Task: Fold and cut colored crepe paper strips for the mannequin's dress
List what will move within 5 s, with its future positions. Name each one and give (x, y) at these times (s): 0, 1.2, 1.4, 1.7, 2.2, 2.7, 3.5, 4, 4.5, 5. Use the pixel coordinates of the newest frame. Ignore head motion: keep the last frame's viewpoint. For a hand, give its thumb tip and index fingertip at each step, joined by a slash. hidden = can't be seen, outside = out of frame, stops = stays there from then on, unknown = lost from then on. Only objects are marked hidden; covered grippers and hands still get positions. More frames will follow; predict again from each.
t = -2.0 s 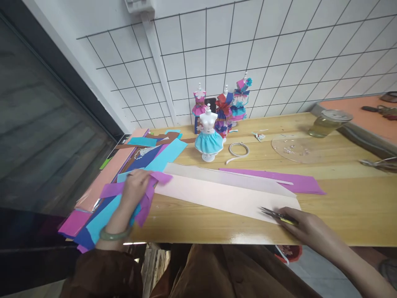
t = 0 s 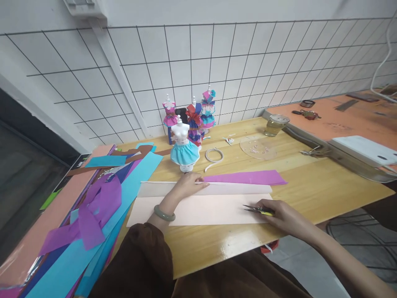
yellow and black thread snips: (259, 210) (227, 173) (231, 180) (233, 183) (227, 183) (224, 182) (222, 183) (221, 182) (220, 183) (218, 182)
thin pale pink crepe paper strip: (233, 184) (218, 180) (218, 181) (220, 181) (219, 181) (217, 181) (215, 182) stops
right hand: (257, 213)/(253, 213) (226, 176)/(225, 176) (230, 184)/(231, 183) (232, 186)/(235, 185) (224, 185)/(229, 186) (221, 185)/(225, 184) (219, 185)/(220, 185) (219, 185)/(221, 186) (218, 185)/(221, 186) (215, 186)/(218, 185)

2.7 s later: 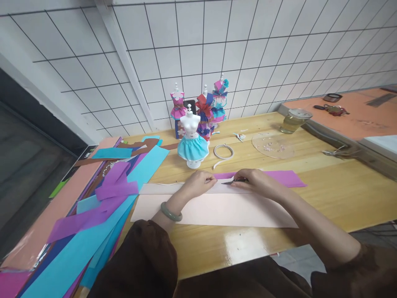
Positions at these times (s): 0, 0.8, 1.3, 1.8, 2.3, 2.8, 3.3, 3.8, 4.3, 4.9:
yellow and black thread snips: (235, 181) (232, 181) (232, 180) (230, 181) (228, 180) (228, 181) (226, 181) (223, 180) stops
thin pale pink crepe paper strip: (226, 180) (225, 180) (224, 179) (224, 179) (222, 179) (222, 179) (220, 178) (218, 179) stops
left hand: (216, 180)/(215, 185) (216, 180)/(214, 186) (215, 180)/(213, 186) (214, 180)/(213, 186) (214, 180)/(215, 184) (210, 181)/(213, 180) (206, 179)/(203, 185) (205, 180)/(204, 185) stops
right hand: (232, 184)/(235, 183) (230, 184)/(230, 184) (229, 183)/(231, 184) (229, 184)/(231, 185) (225, 184)/(227, 184) (225, 183)/(229, 185) (225, 183)/(227, 185) (221, 184)/(222, 183) (221, 184)/(224, 184) (217, 183)/(221, 185)

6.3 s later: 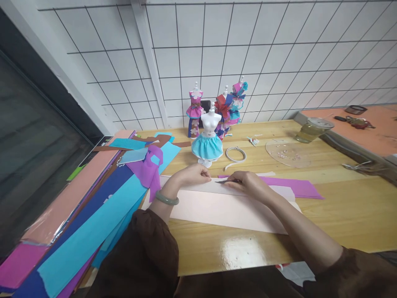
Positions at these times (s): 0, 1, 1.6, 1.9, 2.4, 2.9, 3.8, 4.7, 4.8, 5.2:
yellow and black thread snips: (228, 180) (224, 180) (222, 179) (222, 179) (218, 179) (217, 178) (213, 178) (209, 179) stops
thin pale pink crepe paper strip: (223, 179) (220, 177) (218, 177) (217, 177) (215, 177) (214, 177) (211, 176) (227, 168) stops
left hand: (211, 180)/(209, 183) (205, 177)/(199, 181) (200, 177)/(197, 180) (204, 179)/(203, 181) (203, 178)/(203, 181) (202, 180)/(203, 179) (194, 178)/(195, 179) (191, 178)/(192, 178) stops
right hand: (226, 183)/(228, 186) (223, 182)/(224, 184) (221, 182)/(222, 183) (220, 183)/(221, 182) (217, 182)/(219, 183) (214, 182)/(217, 183) (211, 182)/(213, 182) (207, 181)/(210, 182) stops

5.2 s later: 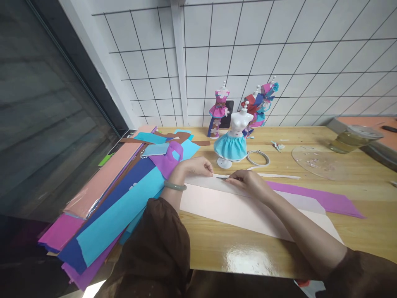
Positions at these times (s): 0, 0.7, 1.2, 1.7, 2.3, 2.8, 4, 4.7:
yellow and black thread snips: (229, 178) (224, 177) (223, 177) (219, 176) (218, 176) (217, 176) (211, 176) (209, 175)
wide pale pink crepe paper sheet: (238, 206) (237, 206) (237, 206) (237, 206) (236, 206) (234, 205) (230, 207) (229, 206)
left hand: (211, 176)/(212, 176) (206, 176)/(207, 176) (203, 176)/(204, 176) (201, 176)/(201, 175) (200, 176)/(200, 175) (186, 173)/(182, 173) (181, 171)/(180, 171) (181, 171)/(179, 171)
right hand: (227, 180)/(229, 182) (221, 180)/(223, 182) (222, 179)/(223, 181) (216, 178)/(218, 181) (215, 178)/(218, 181) (215, 178)/(217, 181) (209, 178)/(212, 180) (207, 177)/(210, 179)

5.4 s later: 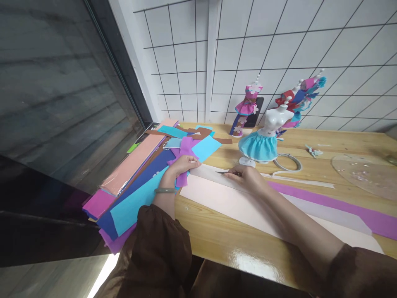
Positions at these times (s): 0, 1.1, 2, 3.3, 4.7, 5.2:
yellow and black thread snips: (228, 172) (222, 171) (219, 169) (212, 168) (209, 167) (207, 166)
wide pale pink crepe paper sheet: (251, 207) (249, 206) (247, 205) (244, 206) stops
right hand: (226, 175)/(228, 176) (221, 173)/(222, 175) (218, 172)/(219, 174) (208, 169)/(212, 172) (206, 168)/(210, 171) (202, 168)/(206, 171)

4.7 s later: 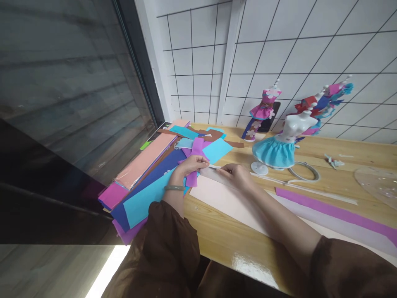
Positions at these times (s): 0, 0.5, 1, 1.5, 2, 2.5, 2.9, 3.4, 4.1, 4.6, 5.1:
yellow and black thread snips: (220, 169) (217, 168) (217, 168) (214, 168) (213, 168) (213, 167) (213, 167) (263, 190) outside outside outside
wide pale pink crepe paper sheet: (252, 211) (251, 212) (251, 212) (250, 212) (250, 212) (249, 212) (249, 213) (263, 220) stops
thin pale pink crepe paper strip: (277, 181) (277, 181) (277, 181) (277, 181) (277, 181) (277, 182) (277, 181) (274, 180) (303, 183) (374, 218) (328, 212)
left hand: (210, 166)/(208, 166) (210, 166)/(208, 166) (211, 166)/(208, 165) (211, 166)/(208, 166) (210, 162)/(208, 166) (210, 164)/(205, 165) (210, 164)/(206, 165) (210, 163)/(206, 163) (233, 166)/(228, 168) (321, 229)/(305, 230) (247, 193)/(233, 195)
right hand: (218, 170)/(221, 174) (214, 169)/(216, 173) (214, 169)/(216, 173) (211, 169)/(213, 173) (211, 169)/(213, 172) (210, 169)/(213, 172) (209, 168)/(212, 172) (254, 192)/(254, 192) outside (372, 212)/(345, 190) outside

